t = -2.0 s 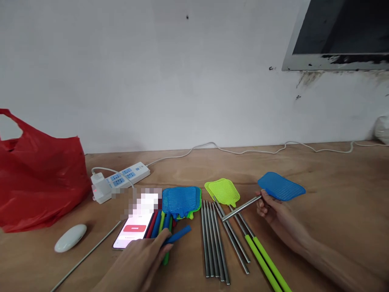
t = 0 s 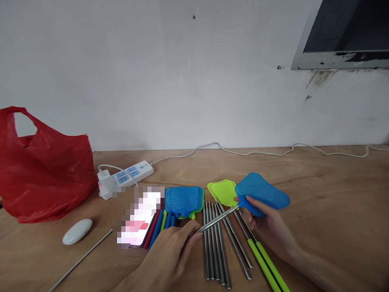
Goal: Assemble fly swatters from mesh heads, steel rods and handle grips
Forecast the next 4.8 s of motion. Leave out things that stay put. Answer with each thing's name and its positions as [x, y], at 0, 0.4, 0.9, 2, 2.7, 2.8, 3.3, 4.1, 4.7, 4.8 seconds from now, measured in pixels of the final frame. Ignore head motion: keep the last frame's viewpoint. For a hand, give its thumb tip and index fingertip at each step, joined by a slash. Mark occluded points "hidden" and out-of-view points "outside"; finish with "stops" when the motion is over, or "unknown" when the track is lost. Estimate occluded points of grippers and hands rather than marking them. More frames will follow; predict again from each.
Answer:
blue mesh swatter head: [261, 194] [274, 189] [258, 194] [204, 210] [198, 205] [198, 205] [174, 197] [184, 199] stops
steel rod: [217, 220] [219, 216] [213, 223] [264, 250] [271, 249] [272, 248] [277, 247] [269, 233] [244, 224] [244, 227]
left hand: [198, 233]/[201, 243] [191, 233]/[190, 248] [205, 233]/[206, 249] [190, 209]/[191, 198] [186, 198]/[183, 185] [185, 198]/[183, 186] [165, 185]/[167, 177] [181, 185]/[183, 184] [190, 231]/[195, 236] [190, 239]/[194, 243]
right hand: [244, 200]/[238, 207] [256, 191]/[252, 195] [235, 203]/[227, 210] [226, 226]/[227, 244] [230, 224]/[226, 230] [228, 224]/[226, 232] [236, 210]/[247, 231] [241, 190]/[241, 208] [234, 204]/[233, 187] [233, 209]/[231, 193]

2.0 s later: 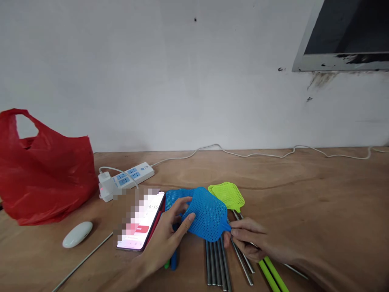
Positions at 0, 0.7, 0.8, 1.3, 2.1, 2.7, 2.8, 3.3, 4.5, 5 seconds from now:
blue mesh swatter head: [207, 214] [200, 209] [200, 208] [176, 200] [186, 202] stops
steel rod: [267, 255] [275, 254] [276, 254] [281, 253] [273, 237] [247, 228] [247, 231] [245, 243] hidden hidden
lime green mesh swatter head: [229, 195] [229, 195] [229, 195] [229, 195] [229, 195] [229, 195] [229, 195] [229, 195] [239, 180] [237, 178]
lime green handle grip: [277, 277] [277, 277] [277, 277] [277, 277] [277, 277] [277, 277] [277, 277] [277, 277] [273, 253] [282, 248]
steel rod: hidden hidden hidden hidden hidden hidden hidden hidden [253, 215] [254, 207]
left hand: [192, 212]/[192, 201] [187, 201]/[185, 188] [186, 202]/[184, 189] [167, 188]/[169, 180] [183, 188]/[184, 186] [191, 235]/[196, 240] [191, 243]/[196, 247] [196, 250]/[201, 254] [195, 253]/[198, 257] [199, 257]/[205, 261]
right hand: [229, 230]/[229, 248] [232, 227]/[229, 234] [230, 228]/[229, 236] [239, 213]/[250, 235] [243, 193]/[243, 212] [236, 207]/[235, 190] [235, 212]/[233, 196] [233, 227]/[232, 228] [243, 204]/[249, 198] [246, 198]/[246, 200]

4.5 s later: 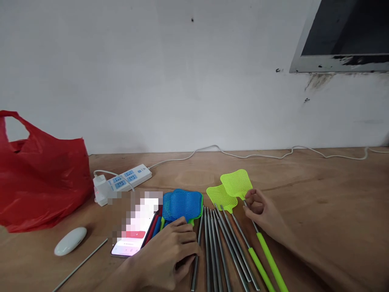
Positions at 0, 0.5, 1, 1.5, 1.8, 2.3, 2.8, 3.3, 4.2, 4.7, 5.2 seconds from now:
lime green mesh swatter head: [237, 183] [235, 180] [256, 179] [264, 202] [262, 200] [269, 202] [281, 201] [265, 214] [279, 207] [284, 179] [254, 178]
lime green handle grip: [272, 262] [282, 257] [229, 252] [197, 239] [195, 239] [193, 232] [185, 237] [185, 239] [206, 245] [189, 234] [162, 244]
steel rod: [251, 217] [252, 210] [242, 214] [227, 218] [224, 218] [222, 217] [224, 219] [215, 227] [230, 229] [248, 213] [254, 241]
left hand: [192, 259]/[196, 263] [196, 263]/[203, 268] [197, 237]/[205, 243] [200, 238]/[197, 245] [200, 237]/[198, 241] [201, 232]/[209, 220] [187, 240]/[199, 226] [190, 237]/[200, 227] [219, 245]/[209, 260] [195, 232]/[186, 253] [169, 222]/[156, 240]
right hand: [241, 207]/[247, 200] [245, 201]/[244, 203] [248, 199]/[245, 198] [249, 200]/[233, 211] [243, 206]/[235, 209] [242, 208]/[229, 214] [259, 205]/[250, 211] [255, 212]/[251, 225] [240, 221]/[233, 224] [264, 189]/[262, 195] [249, 195]/[251, 210]

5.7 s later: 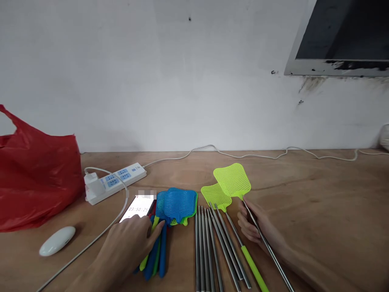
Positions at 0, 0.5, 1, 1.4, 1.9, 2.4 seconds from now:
lime green mesh swatter head: [232, 180] [217, 190] [201, 218] [173, 187] [176, 199] [180, 202]
steel rod: [267, 245] [270, 250] [272, 262] [270, 246] [270, 245] [271, 242]
left hand: [161, 219]/[143, 244] [168, 212]/[159, 217] [194, 209]/[193, 194] [167, 179]/[168, 176] [177, 179]/[177, 187] [181, 195]/[185, 195]
right hand: [242, 198]/[245, 216] [237, 212]/[244, 228] [229, 232]/[244, 253] [235, 213]/[246, 232] [237, 208]/[246, 226] [243, 198]/[244, 216]

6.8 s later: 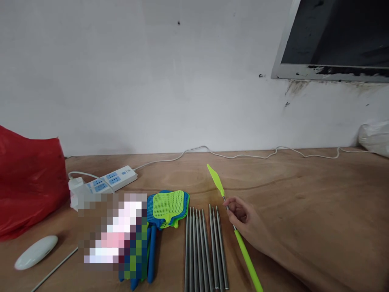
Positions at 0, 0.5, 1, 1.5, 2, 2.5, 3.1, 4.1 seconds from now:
lime green mesh swatter head: [215, 179] [220, 174] [254, 186] [236, 192] [248, 196] [263, 198] [248, 199] [240, 170]
lime green handle grip: [248, 260] [252, 256] [200, 235] [178, 233] [171, 240] [155, 249] [188, 235] [137, 267]
steel rod: [230, 213] [231, 207] [229, 208] [207, 211] [208, 218] [206, 223] [209, 221] [243, 226]
right hand: [225, 210]/[225, 208] [228, 203]/[226, 196] [235, 195]/[230, 205] [233, 199]/[224, 202] [232, 206]/[223, 209] [242, 208]/[236, 210] [215, 210]/[211, 217] [237, 187]/[238, 200]

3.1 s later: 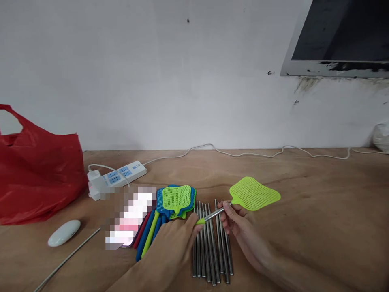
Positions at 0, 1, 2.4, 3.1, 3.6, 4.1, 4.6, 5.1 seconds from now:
lime green mesh swatter head: [253, 195] [247, 167] [191, 208] [191, 223] [198, 201] [180, 195] [191, 191] [193, 189]
lime green handle grip: [199, 222] [157, 244] stops
steel rod: [216, 213] [248, 220] [249, 245] [256, 236] [252, 237] [248, 227] [238, 222] [232, 229]
left hand: [200, 225]/[198, 238] [161, 197]/[153, 207] [180, 198]/[176, 211] [190, 207]/[189, 203] [187, 207]/[190, 202] [170, 192]/[176, 191] [175, 198]/[181, 197] [187, 218]/[193, 206]
right hand: [222, 204]/[217, 210] [243, 183]/[243, 196] [217, 223]/[228, 243] [224, 216]/[213, 222] [222, 220]/[210, 210] [236, 191]/[238, 214] [227, 203]/[231, 188] [225, 211]/[222, 208]

